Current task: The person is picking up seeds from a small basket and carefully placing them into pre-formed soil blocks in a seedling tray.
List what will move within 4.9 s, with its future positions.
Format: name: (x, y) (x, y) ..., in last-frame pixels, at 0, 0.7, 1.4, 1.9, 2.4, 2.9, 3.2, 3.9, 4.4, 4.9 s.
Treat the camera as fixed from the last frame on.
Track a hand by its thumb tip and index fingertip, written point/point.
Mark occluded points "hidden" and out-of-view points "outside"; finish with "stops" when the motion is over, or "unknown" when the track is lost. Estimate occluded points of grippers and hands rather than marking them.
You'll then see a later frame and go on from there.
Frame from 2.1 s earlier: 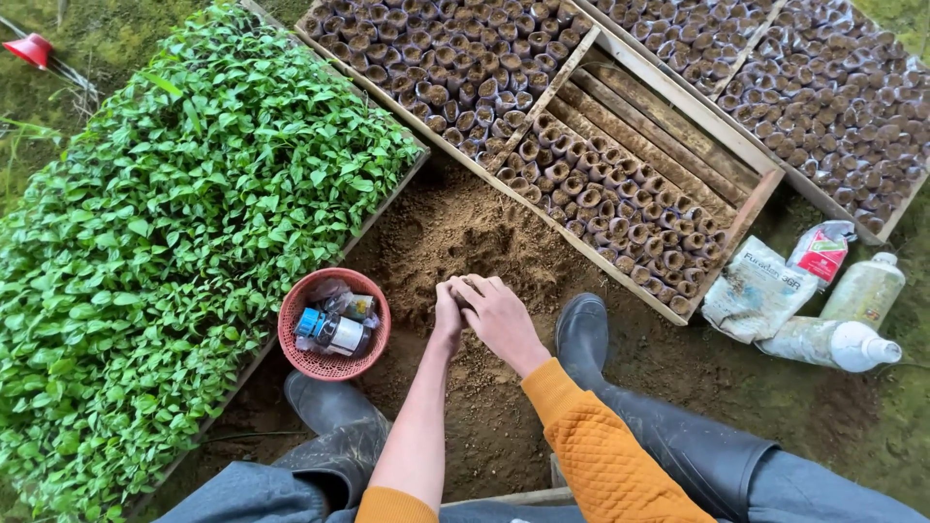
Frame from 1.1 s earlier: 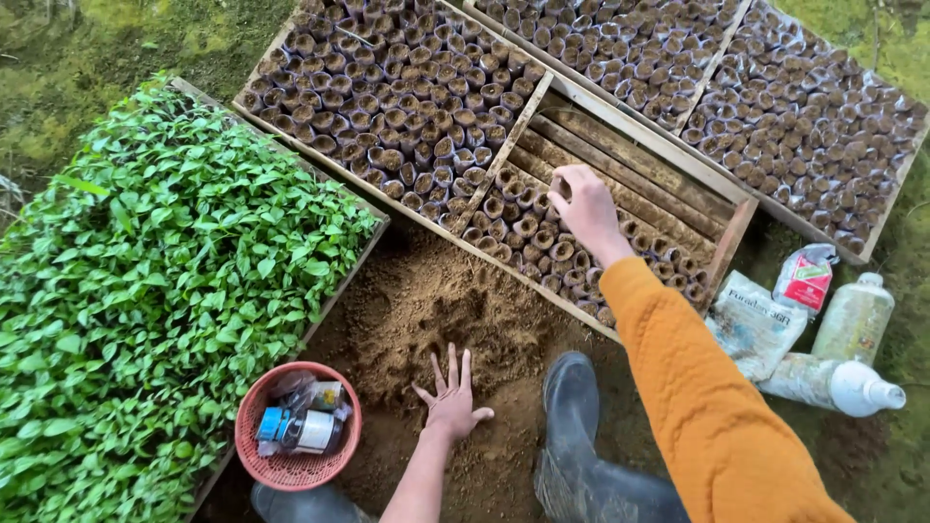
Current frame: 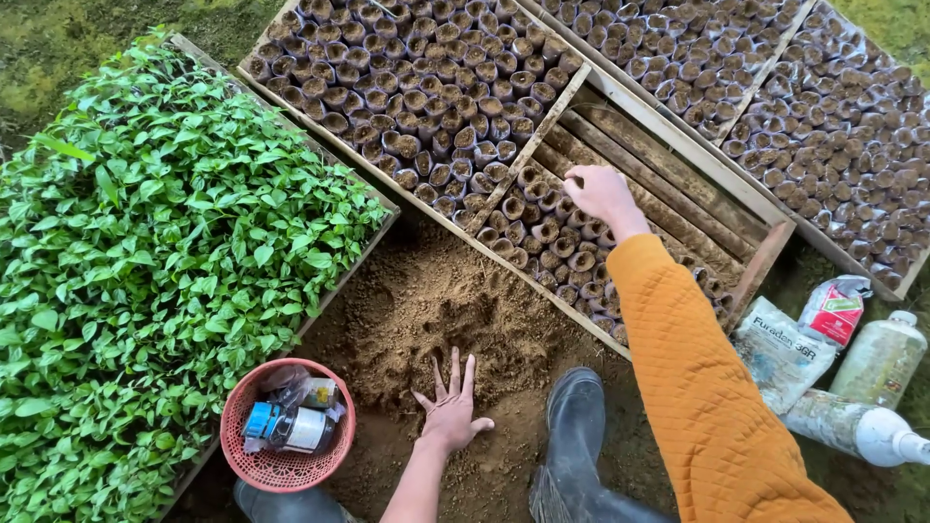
small clear plastic seedling bag: hidden hidden hidden hidden hidden hidden hidden hidden (342, 441) (457, 458)
left hand: (492, 422)/(469, 357) (497, 419)/(473, 355) (500, 417)/(477, 353) (497, 419)/(476, 354) (477, 395)/(466, 369) (390, 443)/(433, 416) (405, 445)/(432, 411) (325, 452)/(325, 443) (330, 442)/(332, 441) (439, 448)/(439, 442)
right hand: (572, 181)/(565, 183) (573, 187)/(571, 182) (575, 188)/(572, 184) (603, 180)/(603, 161) (500, 428)/(494, 399) (459, 443)/(467, 412) (446, 441)/(457, 404) (435, 450)/(437, 423) (434, 459)/(433, 432) (467, 468)/(466, 460)

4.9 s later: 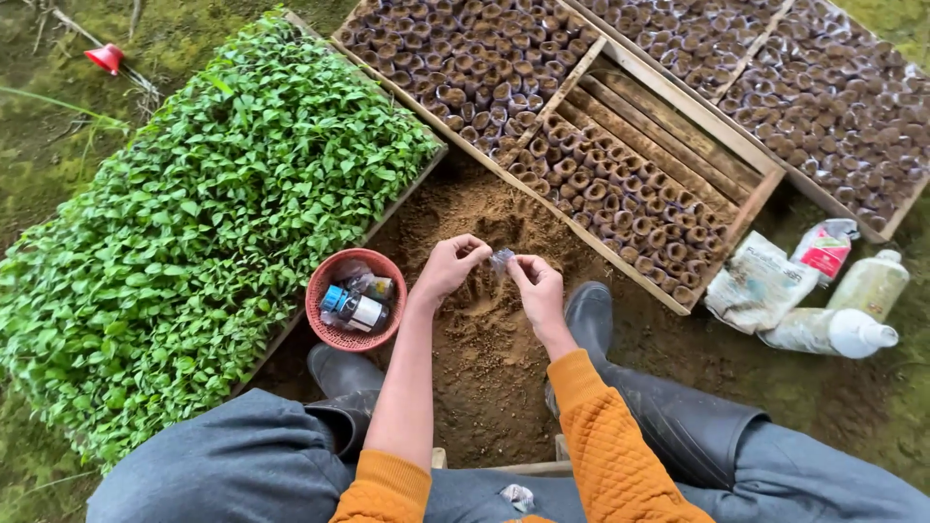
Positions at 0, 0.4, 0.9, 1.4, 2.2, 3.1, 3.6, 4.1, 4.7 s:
left hand: (488, 253)/(488, 253) (502, 266)/(504, 253) (496, 266)/(497, 261) (498, 262)/(489, 248) (490, 265)/(491, 260) (496, 264)/(486, 244) (498, 263)/(490, 246) (488, 257)/(473, 241) (480, 264)/(480, 248)
right hand: (509, 262)/(508, 260) (513, 268)/(515, 254) (490, 270)/(502, 268) (494, 269)/(502, 267) (509, 261)/(505, 261) (514, 263)/(511, 265) (517, 265)/(514, 268) (506, 264)/(505, 266) (520, 254)/(527, 243)

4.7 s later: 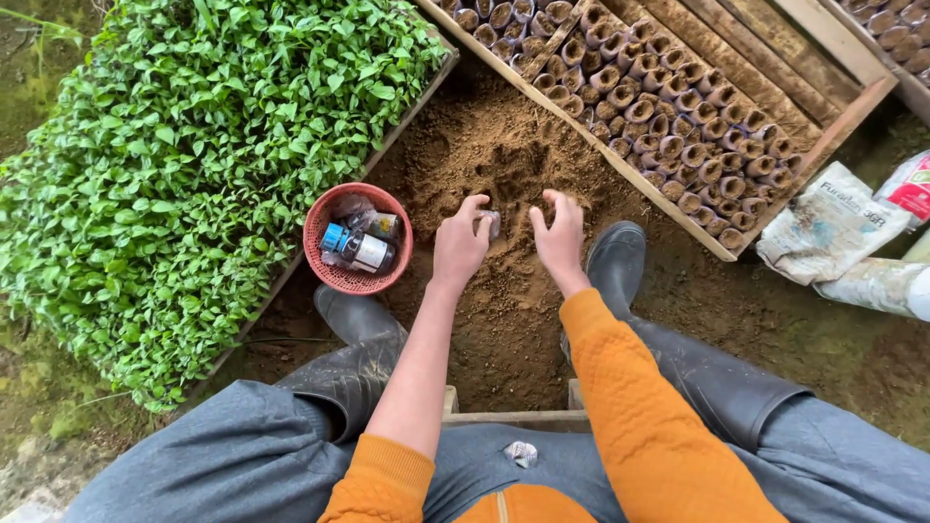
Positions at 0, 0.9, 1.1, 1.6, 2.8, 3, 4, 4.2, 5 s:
small clear plastic seedling bag: (491, 224) (495, 210) (483, 220) (498, 204) (481, 213) (476, 219) (478, 215) (485, 218) (479, 230)
left hand: (486, 223)/(486, 203) (507, 236)/(499, 231) (496, 250)/(484, 244) (512, 236)/(500, 225) (503, 251)/(486, 239) (492, 262)/(478, 248) (494, 262)/(480, 242) (507, 265)/(489, 240) (490, 279)/(477, 259)
right hand: (534, 207)/(543, 194) (546, 210)/(543, 184) (496, 212)/(498, 166) (500, 193)/(498, 179) (507, 245)/(508, 201) (510, 232)/(503, 208) (510, 224)/(498, 209) (500, 215)/(497, 201) (522, 218)/(517, 208)

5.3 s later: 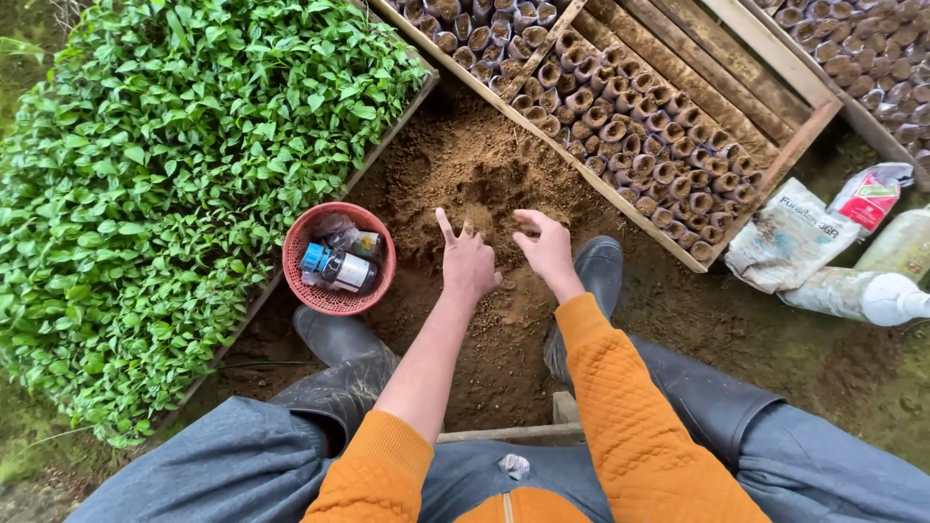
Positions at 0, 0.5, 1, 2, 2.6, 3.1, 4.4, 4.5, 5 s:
small clear plastic seedling bag: (474, 232) (478, 233) (467, 231) (482, 226) (475, 233) (480, 231) (493, 231) (493, 233) (500, 226)
left hand: (493, 276)/(477, 256) (492, 281)/(477, 260) (480, 278)/(468, 258) (495, 271)/(485, 237) (500, 280)/(478, 259) (501, 280)/(481, 255) (508, 276)/(492, 251) (507, 274)/(494, 252) (484, 248)/(479, 239)
right hand: (515, 237)/(516, 212) (522, 231)/(522, 224) (496, 228)/(496, 198) (502, 231)/(485, 223) (489, 223)/(487, 187) (505, 216)/(503, 207) (519, 240)/(499, 229) (510, 244)/(495, 231) (504, 237)/(503, 236)

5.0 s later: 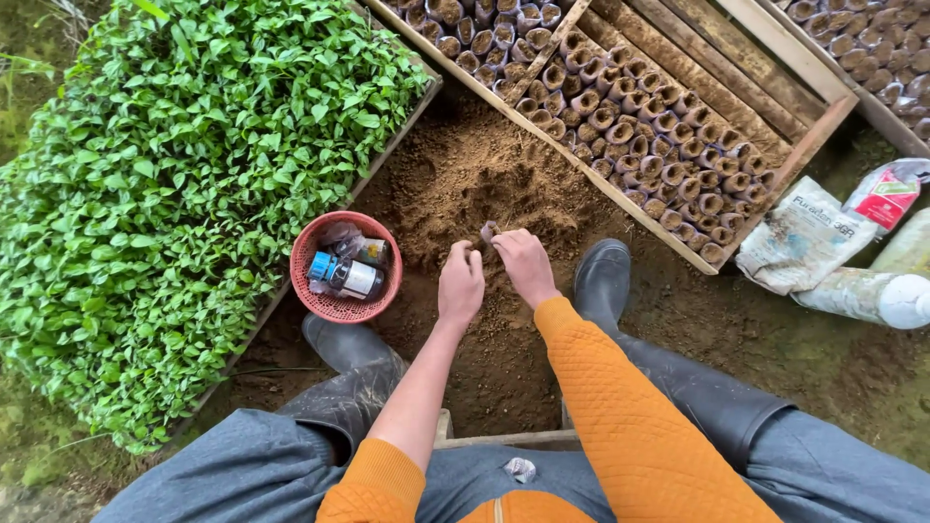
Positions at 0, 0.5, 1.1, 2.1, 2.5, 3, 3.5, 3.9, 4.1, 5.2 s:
small clear plastic seedling bag: (490, 232) (489, 238) (479, 247) (482, 242) (477, 242) (469, 245) (485, 236) (484, 237) (489, 238) (477, 243)
left hand: (474, 255)/(470, 246) (470, 226)/(492, 234) (467, 226)/(487, 241) (472, 221)/(491, 236) (469, 222)/(485, 233) (462, 225)/(477, 235) (476, 218)/(492, 231) (478, 219)/(494, 229) (480, 220)/(497, 230) (474, 220)/(488, 233)
right hand: (494, 243)/(493, 241) (481, 252)/(483, 251) (491, 254)/(486, 220) (497, 249)/(483, 229) (512, 246)/(495, 219) (511, 252)/(508, 233) (491, 237)/(487, 224) (488, 254)/(487, 237) (485, 252)/(487, 245) (482, 252)/(479, 228)

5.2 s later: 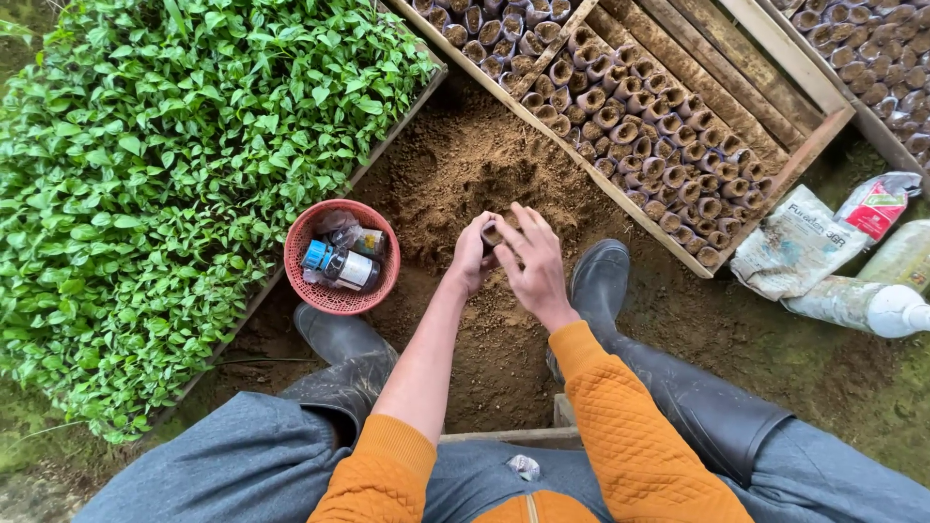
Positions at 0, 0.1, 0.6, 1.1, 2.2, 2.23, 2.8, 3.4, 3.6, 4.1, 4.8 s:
small clear plastic seedling bag: (491, 235) (488, 237) (471, 241) (488, 239) (492, 243) (493, 244) (475, 241) (490, 238) (489, 238) (490, 238) (481, 244)
left hand: (487, 211)/(501, 225) (482, 214)/(494, 230) (467, 219)/(481, 232) (479, 216)/(496, 227) (485, 223)/(495, 235) (485, 223)/(496, 235) (467, 220)/(480, 231) (483, 215)/(496, 223) (483, 216)/(499, 225) (475, 218)/(501, 228) (475, 221)/(488, 238)
right hand: (498, 245)/(496, 220) (515, 232)/(519, 208) (510, 228)/(500, 219) (508, 243)/(504, 218) (486, 256)/(492, 254) (486, 256)/(491, 251) (513, 238)/(523, 212) (496, 246)/(491, 232) (518, 244)/(512, 222) (513, 255)/(488, 232) (524, 240)/(525, 210)

